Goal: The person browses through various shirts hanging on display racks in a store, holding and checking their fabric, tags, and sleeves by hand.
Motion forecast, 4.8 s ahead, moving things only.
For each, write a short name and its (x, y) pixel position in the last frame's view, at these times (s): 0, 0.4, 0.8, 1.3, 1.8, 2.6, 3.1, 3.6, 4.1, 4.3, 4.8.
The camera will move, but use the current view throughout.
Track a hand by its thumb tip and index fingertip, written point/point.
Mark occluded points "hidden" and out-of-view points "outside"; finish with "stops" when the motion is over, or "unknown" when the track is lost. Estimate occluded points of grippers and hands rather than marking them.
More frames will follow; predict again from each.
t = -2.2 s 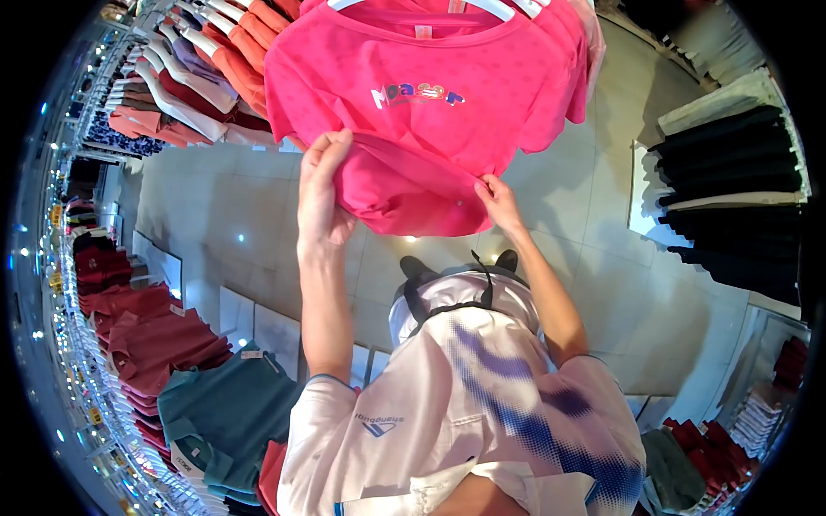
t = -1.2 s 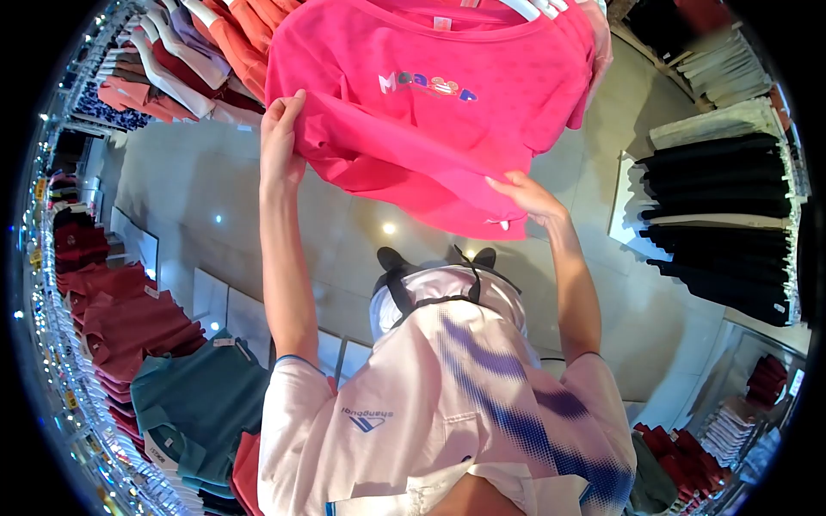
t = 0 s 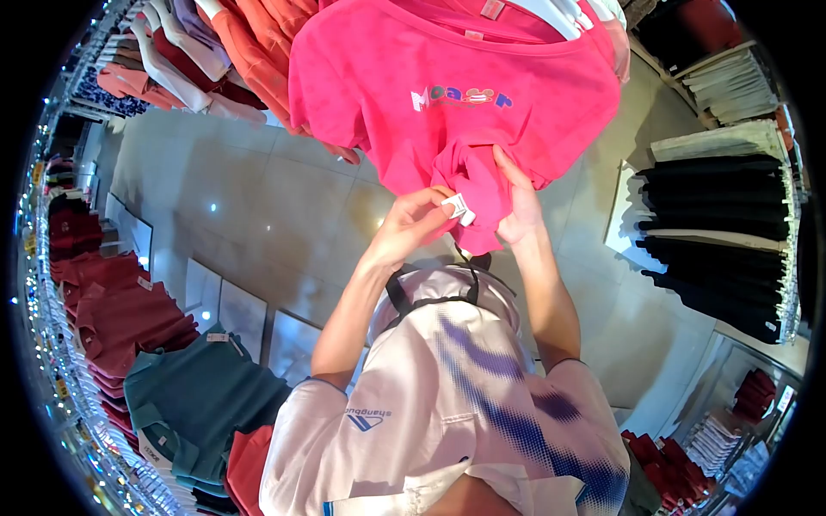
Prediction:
left hand: (453, 213)/(457, 215) (466, 237)/(467, 239) (471, 228)/(475, 234) (457, 202)/(462, 214) (452, 207)/(452, 203) (453, 208)/(456, 212) (467, 219)/(466, 211) (458, 212)/(456, 211) (457, 220)/(451, 217) stops
right hand: (501, 148)/(475, 146) (497, 141)/(479, 137) (499, 148)/(484, 144) (465, 218)/(471, 192) (487, 191)/(475, 183) (460, 221)/(466, 193) (487, 199)/(475, 192) (487, 207)/(478, 194) (472, 220)/(465, 208) stops

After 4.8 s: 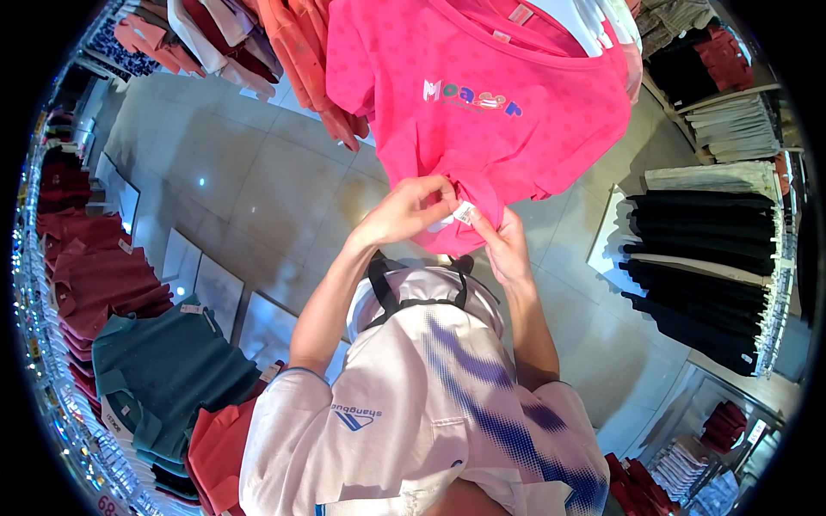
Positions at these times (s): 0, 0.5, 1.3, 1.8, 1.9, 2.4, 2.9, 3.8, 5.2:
bright pink T-shirt with colorful lettering: (470, 116) (462, 111) (495, 90) (554, 98) (572, 107) (539, 119) (590, 109) stops
left hand: (456, 206)/(450, 204) (368, 147)/(362, 135) (424, 182)/(434, 159) (408, 196)/(398, 201) (407, 195)/(396, 200) (403, 207)/(402, 204) (481, 223)/(474, 224) (629, 96)/(623, 97) outside
right hand: (477, 210)/(467, 199) (515, 194)/(508, 184) (482, 196)/(480, 175) (518, 187)/(520, 178) (522, 192)/(524, 183) (528, 247)/(526, 225) (605, 216)/(603, 207) (661, 119)/(658, 116) outside

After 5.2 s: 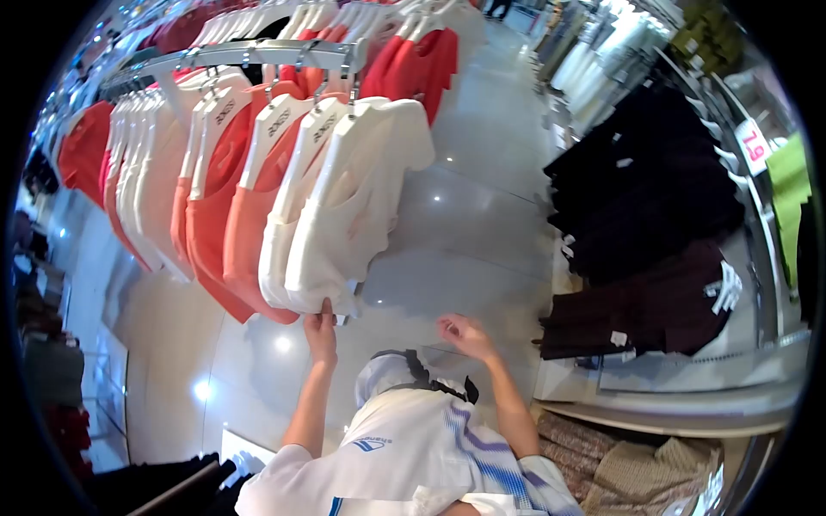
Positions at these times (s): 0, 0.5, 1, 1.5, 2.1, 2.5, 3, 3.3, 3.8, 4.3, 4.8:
white T-shirt with pink print: (359, 200) (351, 207) (354, 211) (352, 225) (354, 243) (361, 242) (394, 247) (409, 229) (469, 185) (428, 236) (423, 249)
left hand: (328, 299)/(334, 307) (324, 310)/(318, 312) (347, 290)/(333, 293) (378, 311)/(369, 314) (397, 341)/(388, 340) (373, 351)/(369, 346) (381, 365)/(379, 355) (421, 331)/(417, 324) (449, 276)/(443, 273) (413, 308)/(409, 304) (444, 307)/(423, 305)
right hand: (444, 332)/(443, 322) (433, 163)/(448, 137) (417, 159)/(406, 157) (399, 207)/(387, 194) (418, 251)/(412, 245) (430, 229)/(429, 236) (469, 202)/(455, 204) (451, 220)/(443, 219) (498, 259)/(474, 241) (462, 291)/(452, 292) (435, 299)/(436, 296)

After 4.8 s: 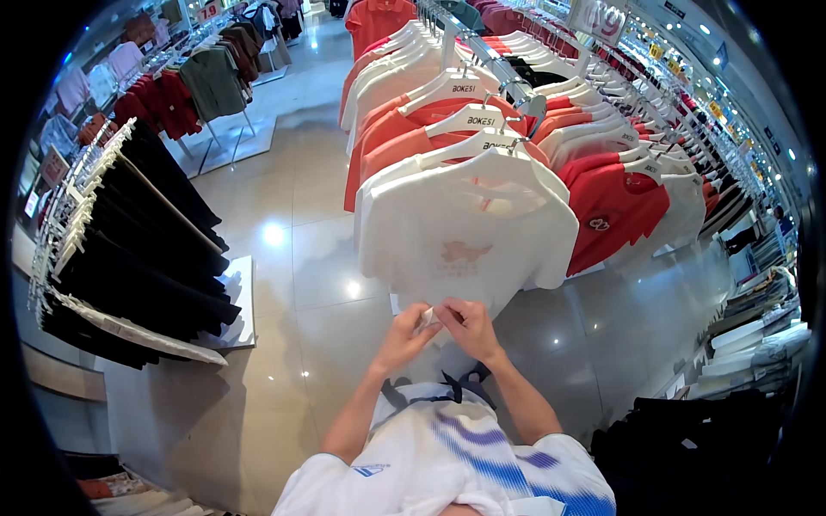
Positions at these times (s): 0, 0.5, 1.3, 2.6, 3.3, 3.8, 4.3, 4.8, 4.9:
white T-shirt with pink print: (462, 248) (448, 249) (447, 260) (468, 245) (472, 257) (468, 262) (463, 253) stops
left hand: (440, 327)/(432, 311) (376, 285)/(379, 290) (329, 258)/(333, 263) (458, 281)/(453, 275) (404, 215)/(404, 222) (381, 210)/(383, 216) (361, 189)/(365, 195) (358, 195)/(359, 201) (365, 209)/(365, 215)
right hand: (439, 307)/(444, 312) (476, 313)/(480, 313) (517, 302)/(518, 297) (475, 292)/(478, 284) (512, 296)/(506, 299) (553, 271)/(538, 267) (529, 283)/(528, 293) (555, 263)/(535, 257) (556, 264)/(535, 257)

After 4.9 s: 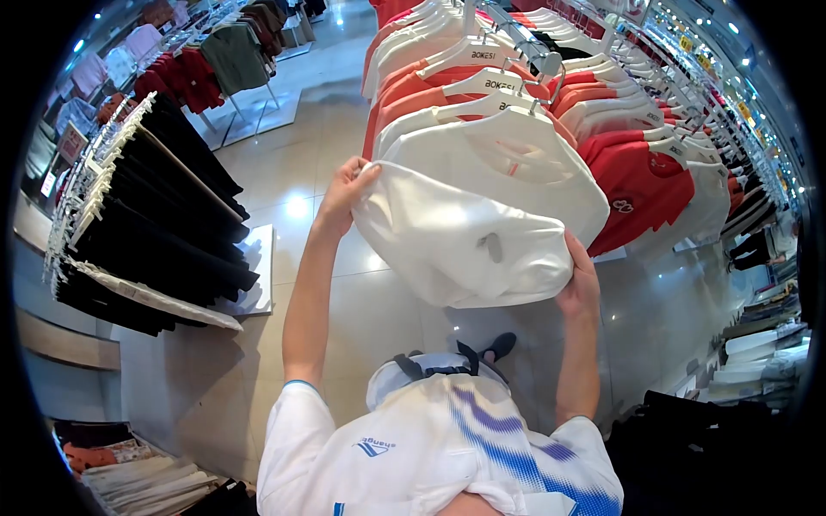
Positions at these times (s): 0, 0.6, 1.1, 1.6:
left hand: (377, 165)/(378, 172) (381, 218)/(376, 219) (367, 242)/(370, 243) (375, 237)/(381, 237)
right hand: (572, 231)/(551, 222) (551, 206)/(529, 199) (598, 208)/(587, 192) (590, 220)/(579, 206)

